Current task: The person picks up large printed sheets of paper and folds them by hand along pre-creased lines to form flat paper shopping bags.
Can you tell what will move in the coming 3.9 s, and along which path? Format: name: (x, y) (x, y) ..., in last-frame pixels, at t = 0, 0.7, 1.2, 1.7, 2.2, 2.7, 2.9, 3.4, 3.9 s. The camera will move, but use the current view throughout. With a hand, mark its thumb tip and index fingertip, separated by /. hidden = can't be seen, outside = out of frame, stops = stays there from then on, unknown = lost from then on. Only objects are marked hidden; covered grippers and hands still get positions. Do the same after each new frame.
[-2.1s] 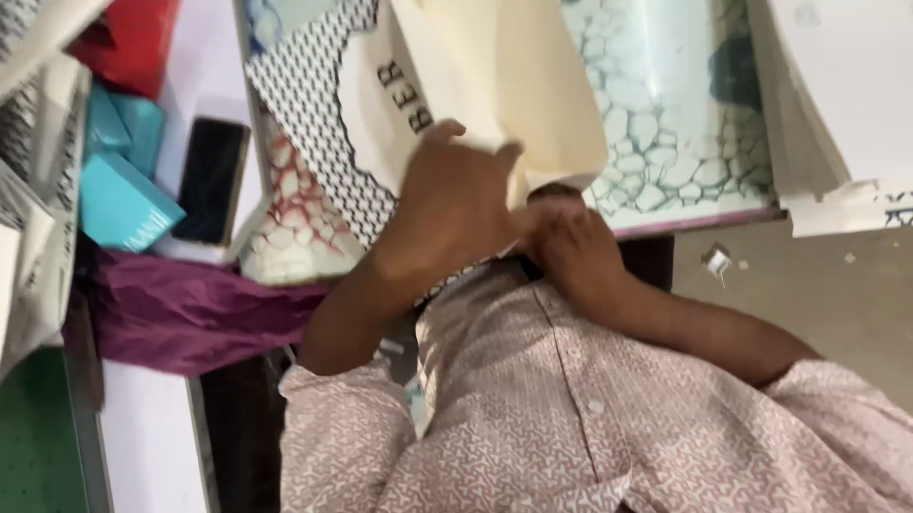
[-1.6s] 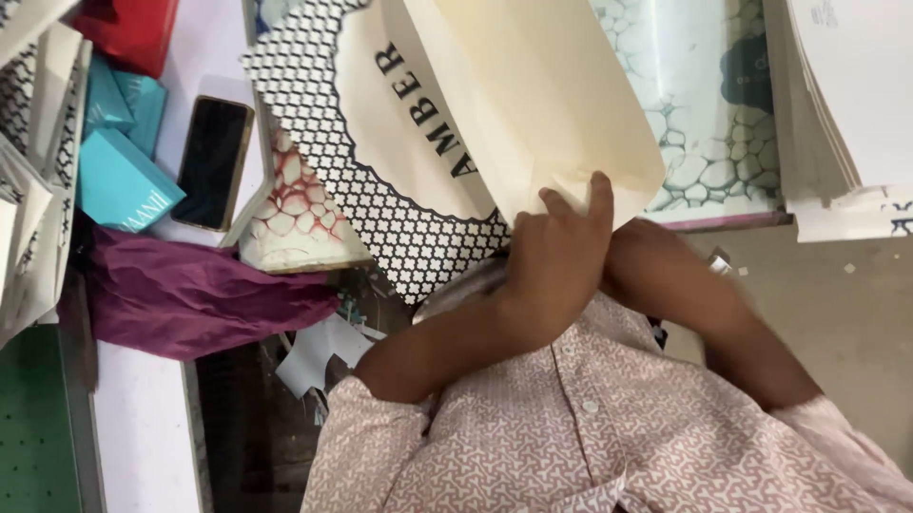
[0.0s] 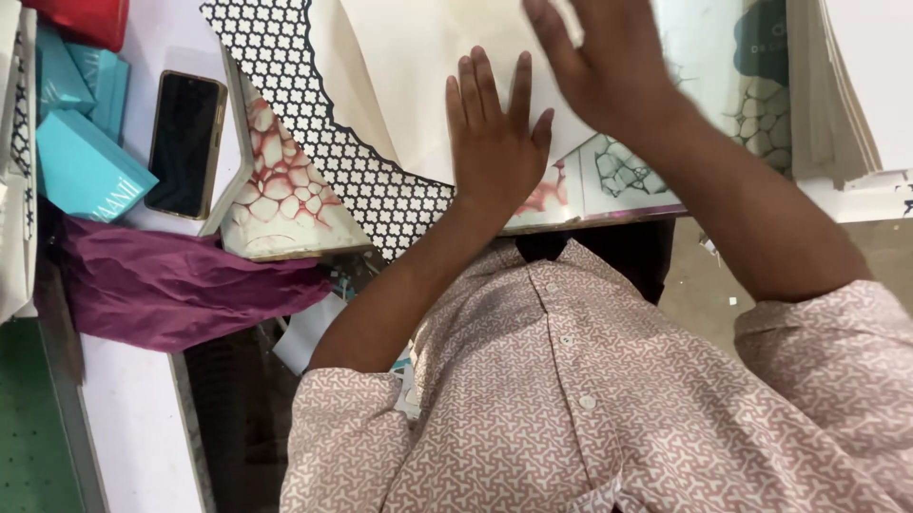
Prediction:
black-and-white patterned AMBER paper bag: (421, 86) (449, 41) (455, 57) (494, 168) (485, 169) (493, 172) (499, 171) (494, 181) (489, 183)
left hand: (549, 109)/(520, 53) (517, 118)/(486, 67) outside outside outside outside outside (505, 59)/(457, 8) (489, 64)/(457, 15)

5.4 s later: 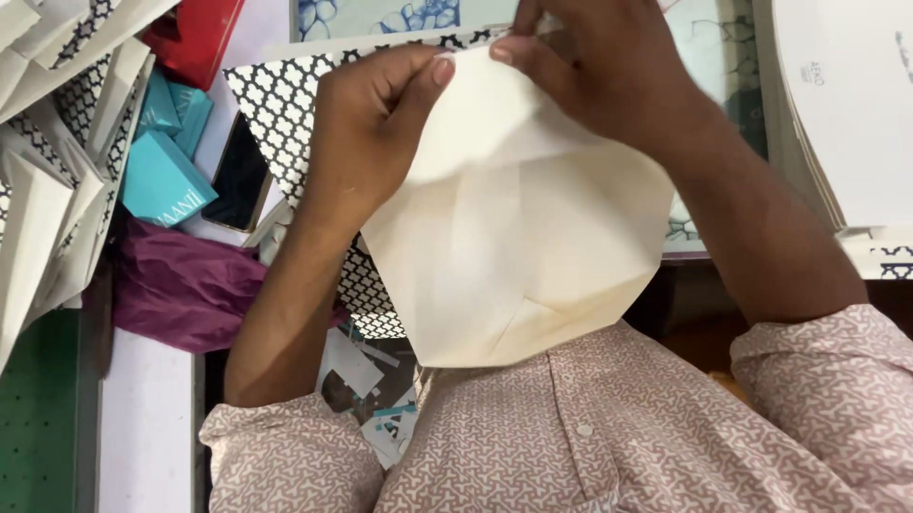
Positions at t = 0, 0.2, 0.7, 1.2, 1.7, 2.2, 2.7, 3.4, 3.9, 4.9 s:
black-and-white patterned AMBER paper bag: (464, 192) (469, 206) (462, 238) (501, 185) (535, 232) (530, 225) (525, 223) (519, 211) (529, 186) (533, 187)
left hand: (446, 71)/(439, 96) (460, 81)/(452, 81) (490, 135)/(463, 135) (483, 37)/(464, 24) (536, 157)/(533, 102) (536, 153)/(523, 92) (532, 157)/(525, 94) (500, 204)/(455, 153) (490, 182)/(455, 145) (490, 182)/(459, 149)
right hand: (507, 55)/(537, 41) (508, 69)/(528, 41) (553, 126)/(551, 130) unknown

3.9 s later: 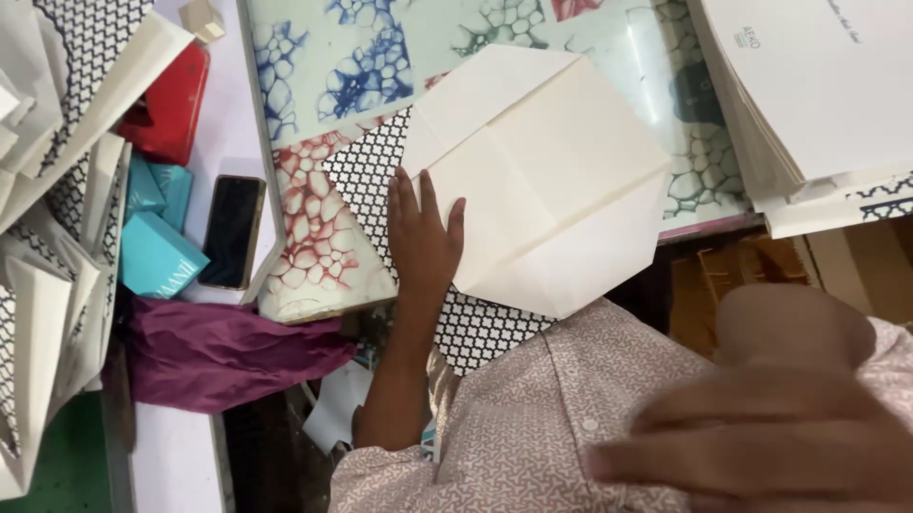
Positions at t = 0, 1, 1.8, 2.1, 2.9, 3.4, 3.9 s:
black-and-white patterned AMBER paper bag: (499, 200) (504, 200) (500, 187) (505, 189) (472, 156) stops
left hand: (461, 202)/(421, 172) (460, 202)/(425, 175) (452, 195)/(419, 169) (421, 147)/(407, 159) (390, 70)/(389, 78) (448, 55)/(411, 36) (458, 63)/(436, 44)
right hand: (649, 473)/(658, 473) (644, 463)/(649, 471) outside/(628, 498) (513, 344)/(471, 305) (553, 193)/(556, 187) (538, 192)/(559, 128) (522, 144)/(517, 92)

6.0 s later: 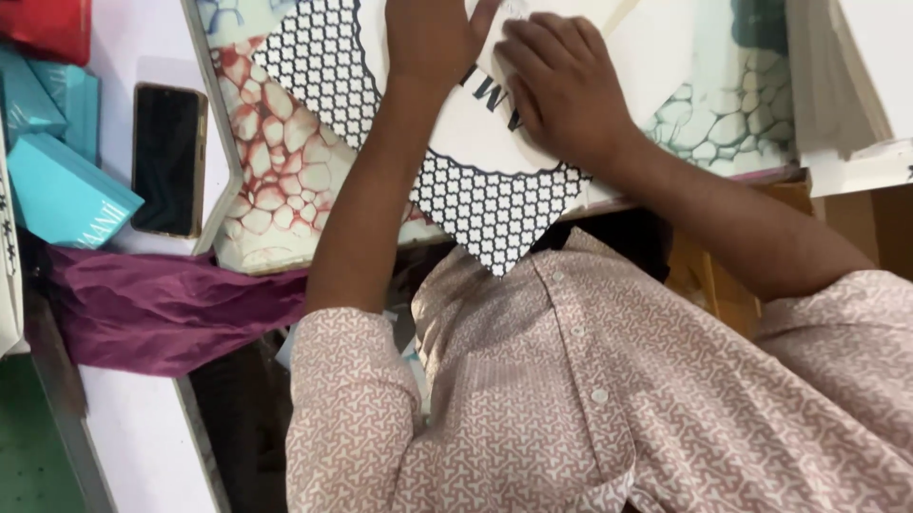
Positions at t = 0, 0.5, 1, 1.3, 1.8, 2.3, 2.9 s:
black-and-white patterned AMBER paper bag: (478, 93) (460, 88) (452, 119) (445, 138) (428, 136) (439, 128) (456, 153)
left hand: (504, 3)/(460, 13) outside outside outside (502, 15)/outside (485, 15)/outside (372, 16)/(366, 2)
right hand: (516, 90)/(506, 52) (545, 118)/(553, 70) (594, 135)/(608, 73) (538, 179)/(526, 98) (472, 4)/outside unknown

